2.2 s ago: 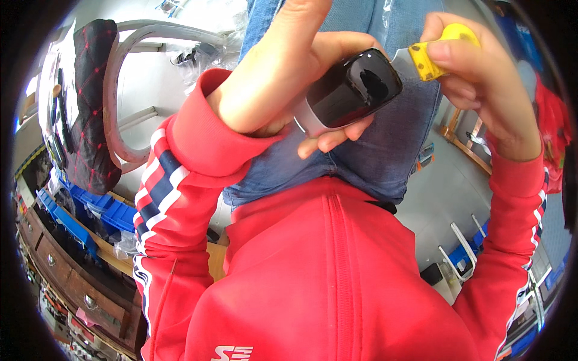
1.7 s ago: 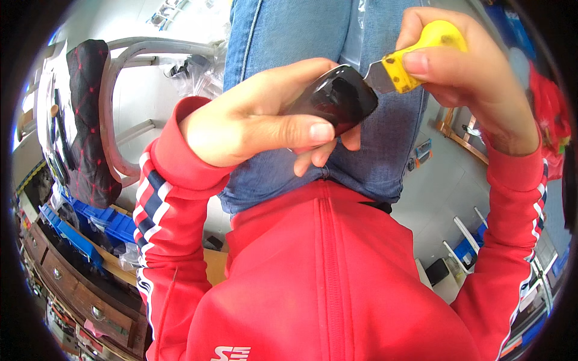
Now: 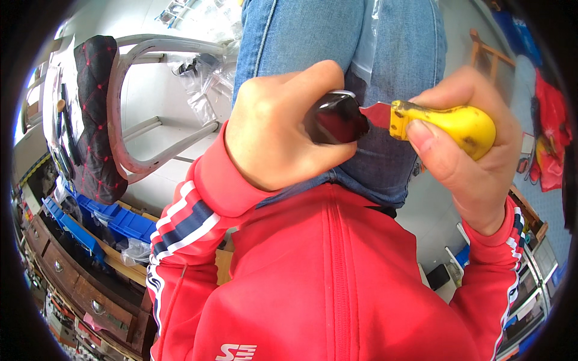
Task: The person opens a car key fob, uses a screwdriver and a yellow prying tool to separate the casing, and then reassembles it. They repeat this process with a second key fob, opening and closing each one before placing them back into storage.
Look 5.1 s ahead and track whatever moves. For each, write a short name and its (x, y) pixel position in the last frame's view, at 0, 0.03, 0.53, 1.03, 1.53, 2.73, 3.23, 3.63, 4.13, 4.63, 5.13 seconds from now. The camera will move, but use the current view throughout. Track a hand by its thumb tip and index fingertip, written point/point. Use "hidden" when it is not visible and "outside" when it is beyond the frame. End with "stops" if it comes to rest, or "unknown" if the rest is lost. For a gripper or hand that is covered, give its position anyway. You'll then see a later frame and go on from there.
silver car key fob body: (336, 108) (336, 108) (343, 118) (346, 121) (337, 116) (259, 74) (257, 70) (262, 70) (280, 79) (294, 77) (302, 76)
glossy black key fob cover: (338, 121) (338, 121) (343, 130) (343, 133) (340, 129) (259, 82) (257, 78) (263, 80) (284, 89) (298, 89) (302, 90)
yellow prying tool: (438, 126) (438, 126) (444, 138) (444, 150) (451, 145) (417, 111) (408, 103) (411, 107) (427, 119) (446, 116) (440, 104)
left hand: (349, 123)/(326, 110) (348, 121)/(326, 110) (342, 140)/(341, 105) (342, 135)/(337, 108) (353, 131)/(334, 107) (315, 88)/(280, 75) (313, 84)/(282, 70) (316, 81)/(284, 74) (319, 90)/(283, 70) (316, 98)/(290, 73) (322, 102)/(297, 74)
right hand: (419, 133)/(422, 109) (418, 134)/(421, 110) (418, 145)/(423, 116) (417, 153)/(424, 124) (447, 138)/(452, 108) (395, 112)/(402, 77) (382, 109)/(391, 73) (378, 106)/(391, 69) (399, 115)/(403, 85) (421, 118)/(428, 88) (401, 105)/(415, 69)

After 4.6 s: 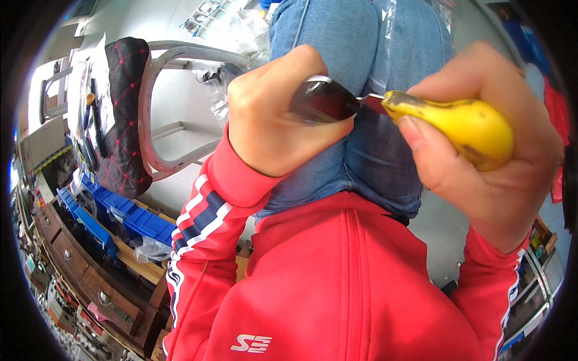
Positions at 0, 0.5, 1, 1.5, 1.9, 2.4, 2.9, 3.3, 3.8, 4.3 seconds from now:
silver car key fob body: (322, 90) (329, 90) (330, 89) (330, 79) (327, 79) (328, 90) (329, 84) (341, 93) (321, 92) (257, 87)
glossy black key fob cover: (325, 101) (329, 102) (333, 100) (330, 90) (329, 89) (328, 102) (329, 95) (353, 103) (319, 94) (258, 90)
yellow prying tool: (447, 123) (442, 113) (444, 112) (438, 86) (438, 89) (444, 115) (445, 102) (433, 97) (354, 48) (251, 3)
left hand: (340, 110)/(320, 87) (345, 113)/(326, 88) (358, 122)/(334, 94) (347, 105)/(327, 75) (339, 95)/(318, 74) (336, 96)/(323, 79) (372, 113)/(343, 87) (341, 84)/(357, 89) (288, 39)/(352, 79) (212, 42)/(264, 19)
right hand: (427, 126)/(431, 101) (411, 115)/(421, 86) (420, 116)/(421, 89) (411, 92)/(424, 79) (408, 90)/(424, 83) (410, 116)/(427, 101) (407, 106)/(428, 88) (409, 99)/(426, 88) (333, 18)/(358, 16) outside

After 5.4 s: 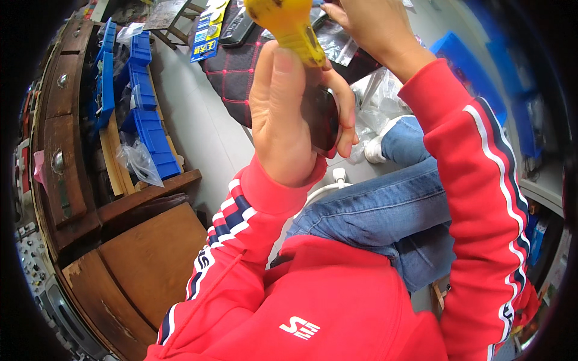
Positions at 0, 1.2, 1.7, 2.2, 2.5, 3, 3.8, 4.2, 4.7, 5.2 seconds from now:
silver car key fob body: (322, 119) (425, 213) (432, 218) (434, 225) (439, 230) (443, 236) (473, 219) (496, 214) (496, 205) (494, 198)
glossy black key fob cover: (319, 119) (424, 211) (431, 217) (434, 224) (439, 229) (443, 236) (473, 217) (496, 214) (470, 234) (470, 209)
yellow prying tool: (289, 23) (450, 184) (458, 190) (463, 203) (467, 212) (472, 219) (502, 172) (522, 161) (516, 141) (507, 148)
blue-handled screwdriver: (319, 7) (461, 246) (460, 249) (459, 253) (458, 254) (454, 260) (480, 237) (491, 249) (458, 280) (443, 257)
left hand: (259, 50)/(324, 58) (443, 174)/(442, 195) (452, 179)/(447, 199) (455, 193)/(451, 206) (462, 206)/(455, 217) (469, 201)/(462, 216) (493, 176)/(492, 195) (509, 169)/(514, 193) (505, 143)/(516, 168) (498, 136)/(507, 161)
right hand: (328, 7)/(338, 4) (459, 256)/(462, 239) (461, 261)/(468, 244) (466, 268)/(473, 249) (462, 267)/(466, 248) (457, 271)/(461, 253) (456, 234)/(487, 222) (472, 236)/(502, 225) (459, 257)/(488, 250) (449, 240)/(471, 229)

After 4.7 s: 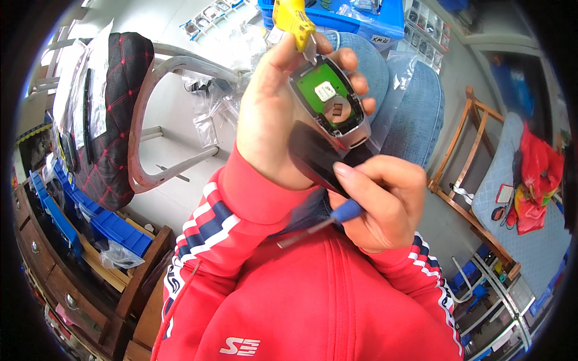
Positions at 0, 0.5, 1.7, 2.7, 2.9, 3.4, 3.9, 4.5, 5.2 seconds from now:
silver car key fob body: (331, 102) (321, 98) (311, 94) (327, 101) (325, 98) (309, 96) (326, 99) (334, 100) (342, 106)
glossy black key fob cover: (318, 158) (294, 135) (280, 135) (294, 138) (296, 133) (282, 134) (299, 137) (308, 137) (315, 138)
yellow prying tool: (294, 18) (290, 36) (277, 30) (306, 39) (305, 33) (284, 34) (307, 28) (317, 33) (324, 37)
blue-handled screwdriver: (350, 210) (322, 194) (418, 150) (405, 122) (415, 124) (384, 109) (389, 118) stops
left hand: (281, 34)/(323, 42) (273, 36)/(295, 50) (260, 45)/(283, 56) (286, 44)/(309, 64) (289, 44)/(307, 63) (269, 45)/(291, 60) (285, 52)/(298, 66) (296, 54)/(305, 67) (300, 52)/(331, 69)
right hand: (341, 181)/(343, 165) (322, 169)/(305, 155) (421, 140)/(439, 100) (404, 116)/(408, 82) (415, 116)/(424, 84) (386, 106)/(389, 73) (407, 114)/(430, 90) (422, 125)/(434, 104) (360, 150)/(374, 111)

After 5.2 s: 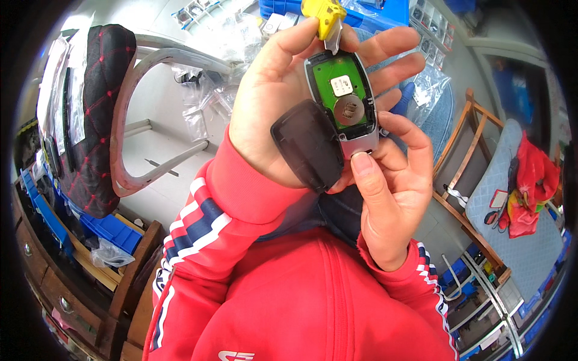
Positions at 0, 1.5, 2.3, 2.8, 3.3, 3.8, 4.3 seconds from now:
silver car key fob body: (344, 102) (351, 107) (350, 112) (354, 116) (356, 118) (353, 119) (219, 127)
glossy black key fob cover: (308, 145) (324, 147) (391, 131) (402, 128) (418, 135) (419, 143) (433, 118)
yellow prying tool: (325, 13) (349, 46) (349, 55) (358, 55) (366, 55) (353, 37) (196, 48)
left hand: (292, 30)/(333, 54) (315, 45)/(356, 66) (317, 51)/(362, 70) (328, 50)/(373, 69) (336, 45)/(379, 68) (336, 47)/(380, 67) (185, 72)/(222, 83)
right hand: (363, 156)/(380, 109) (309, 189)/(347, 149) (416, 148)/(407, 93) (413, 151)/(419, 92) (426, 161)/(434, 93) (426, 159)/(436, 102) (439, 124)/(441, 87)

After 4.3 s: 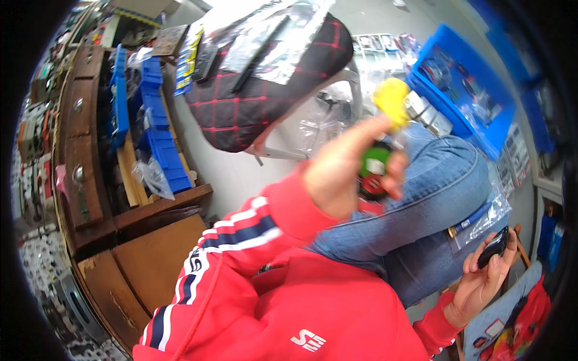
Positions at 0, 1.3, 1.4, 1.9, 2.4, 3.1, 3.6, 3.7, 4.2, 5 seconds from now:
silver car key fob body: (376, 171) (435, 246) (434, 249) (448, 237) (467, 238) (458, 240) (461, 246) (461, 247) (446, 257) (445, 255)
glossy black key fob cover: (494, 247) (486, 246) (479, 245) (468, 297) (444, 272) (476, 277) (480, 260) (477, 257) (469, 248) (466, 250)
yellow prying tool: (392, 101) (254, 54) stops
left hand: (378, 113)/(397, 143) (460, 183)/(467, 231) (461, 189)/(466, 234) (458, 186)/(479, 213) (486, 192)/(491, 230) (472, 204)/(484, 227) (475, 228)/(485, 232) (474, 233)/(486, 235) (461, 219)/(480, 231) (479, 243)/(481, 238)
right hand: (496, 253)/(510, 226) (490, 254)/(506, 229) (484, 262)/(501, 227) (466, 301)/(494, 271) (434, 282)/(465, 259) (482, 286)/(498, 263) (485, 275)/(507, 257) (481, 270)/(502, 251) (472, 259)/(494, 241) (459, 258)/(484, 242)

